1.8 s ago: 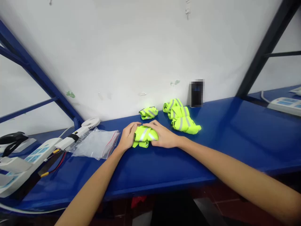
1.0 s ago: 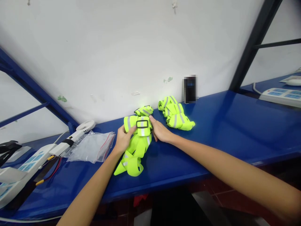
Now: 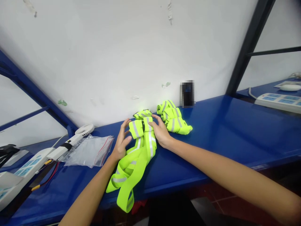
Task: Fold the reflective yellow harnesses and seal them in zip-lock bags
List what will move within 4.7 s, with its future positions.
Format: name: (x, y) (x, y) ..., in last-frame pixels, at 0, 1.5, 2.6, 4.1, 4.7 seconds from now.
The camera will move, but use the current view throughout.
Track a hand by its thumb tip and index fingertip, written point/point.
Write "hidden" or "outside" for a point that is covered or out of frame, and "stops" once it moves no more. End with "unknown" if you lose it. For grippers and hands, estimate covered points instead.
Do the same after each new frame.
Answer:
reflective yellow harness: (137, 151) (146, 162) (145, 168) (145, 166) (144, 162)
left hand: (131, 135)/(128, 119) (137, 136)/(133, 123) (136, 136)/(135, 130) (140, 135)/(139, 131) (133, 135)/(136, 130)
right hand: (149, 122)/(150, 116) (144, 127)/(144, 132) (141, 132)/(139, 126) (141, 136)/(138, 127) (139, 131)/(140, 125)

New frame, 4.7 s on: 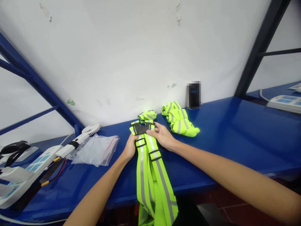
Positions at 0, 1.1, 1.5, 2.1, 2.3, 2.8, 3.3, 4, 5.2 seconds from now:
left hand: (139, 136)/(142, 130) (146, 135)/(141, 125) (145, 135)/(140, 125) (141, 133)/(137, 129) (142, 135)/(139, 128) (141, 132)/(140, 126) (142, 131)/(141, 127) (142, 132)/(139, 128) (146, 138)/(143, 128)
right hand: (146, 131)/(146, 125) (149, 131)/(145, 121) (150, 134)/(146, 123) (146, 134)/(143, 128) (149, 132)/(145, 127) (147, 136)/(148, 119) (149, 135)/(146, 123) (146, 139)/(146, 123) (149, 134)/(147, 121)

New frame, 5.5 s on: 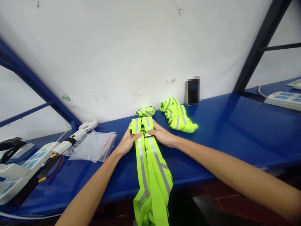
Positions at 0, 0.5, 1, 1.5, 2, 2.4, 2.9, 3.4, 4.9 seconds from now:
reflective yellow harness: (150, 158) (150, 157) (149, 158) (148, 160) (147, 160) (143, 156) (142, 156) (143, 155) (146, 148)
left hand: (143, 133)/(139, 122) (143, 131)/(138, 121) (143, 131)/(139, 123) (143, 132)/(141, 127) (138, 131)/(138, 124) (139, 131)/(141, 126) (142, 131)/(144, 126) (142, 130)/(140, 123) (142, 128)/(144, 126)
right hand: (147, 132)/(144, 122) (147, 130)/(147, 112) (146, 130)/(145, 117) (147, 123)/(148, 125) (147, 130)/(146, 125) (147, 131)/(147, 113) (145, 133)/(146, 120) (143, 135)/(145, 127) (146, 131)/(145, 116)

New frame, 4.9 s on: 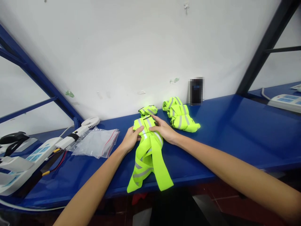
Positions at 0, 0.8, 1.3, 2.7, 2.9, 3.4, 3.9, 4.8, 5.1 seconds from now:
reflective yellow harness: (148, 146) (145, 143) (146, 142) (144, 145) (144, 144) (156, 114) (164, 102) (148, 125) (147, 132)
left hand: (144, 127)/(146, 124) (139, 123)/(141, 122) (139, 124)/(139, 119) (145, 130)/(145, 122) (146, 129)/(143, 121) (141, 130)/(143, 128) (142, 127)/(146, 124) (135, 122)/(139, 117) (141, 135)/(146, 137)
right hand: (149, 129)/(148, 115) (149, 128)/(151, 117) (148, 128)/(151, 117) (148, 133)/(146, 120) (148, 129)/(146, 123) (163, 106)/(166, 101) (173, 94)/(176, 89) (155, 111)/(152, 108) (151, 117)/(151, 113)

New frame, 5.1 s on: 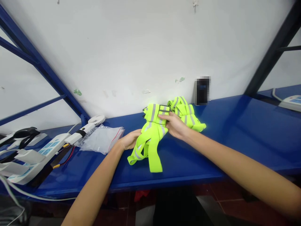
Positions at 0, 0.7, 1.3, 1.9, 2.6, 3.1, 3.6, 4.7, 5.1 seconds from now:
reflective yellow harness: (152, 131) (154, 131) (147, 138) (148, 139) (152, 127) (150, 126) (153, 127) (156, 122) (159, 122)
left hand: (147, 134)/(151, 135) (158, 134)/(157, 125) (154, 133)/(153, 128) (145, 122)/(151, 125) (150, 125)/(150, 120) (148, 125)/(148, 119) (152, 126)/(153, 121) (150, 123)/(150, 117) (157, 129)/(157, 131)
right hand: (157, 116)/(157, 112) (156, 116)/(157, 112) (155, 130)/(146, 121) (159, 132)/(146, 124) (152, 130)/(158, 110) (153, 126)/(154, 112) (154, 125)/(153, 120) (156, 119)/(155, 115) (160, 114)/(159, 112)

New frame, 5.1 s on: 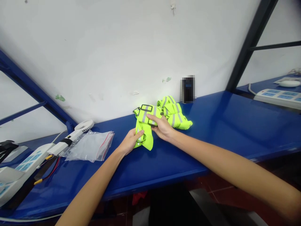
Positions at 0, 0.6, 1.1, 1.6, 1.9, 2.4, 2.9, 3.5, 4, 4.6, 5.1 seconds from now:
reflective yellow harness: (147, 123) (146, 121) (147, 120) (149, 120) (148, 120) (146, 122) (141, 132) (142, 130) (144, 130) (144, 133) (143, 136)
left hand: (146, 131)/(147, 132) (143, 131)/(144, 124) (135, 132)/(137, 133) unknown
right hand: (147, 115)/(146, 113) (148, 112)/(146, 111) (150, 111)/(147, 110) (148, 114)/(150, 112) (148, 115)/(149, 113) (144, 122)/(144, 111) (146, 138)/(137, 126) (141, 137)/(139, 125) (142, 127)/(141, 125) (141, 139)/(142, 130) (140, 140)/(141, 134)

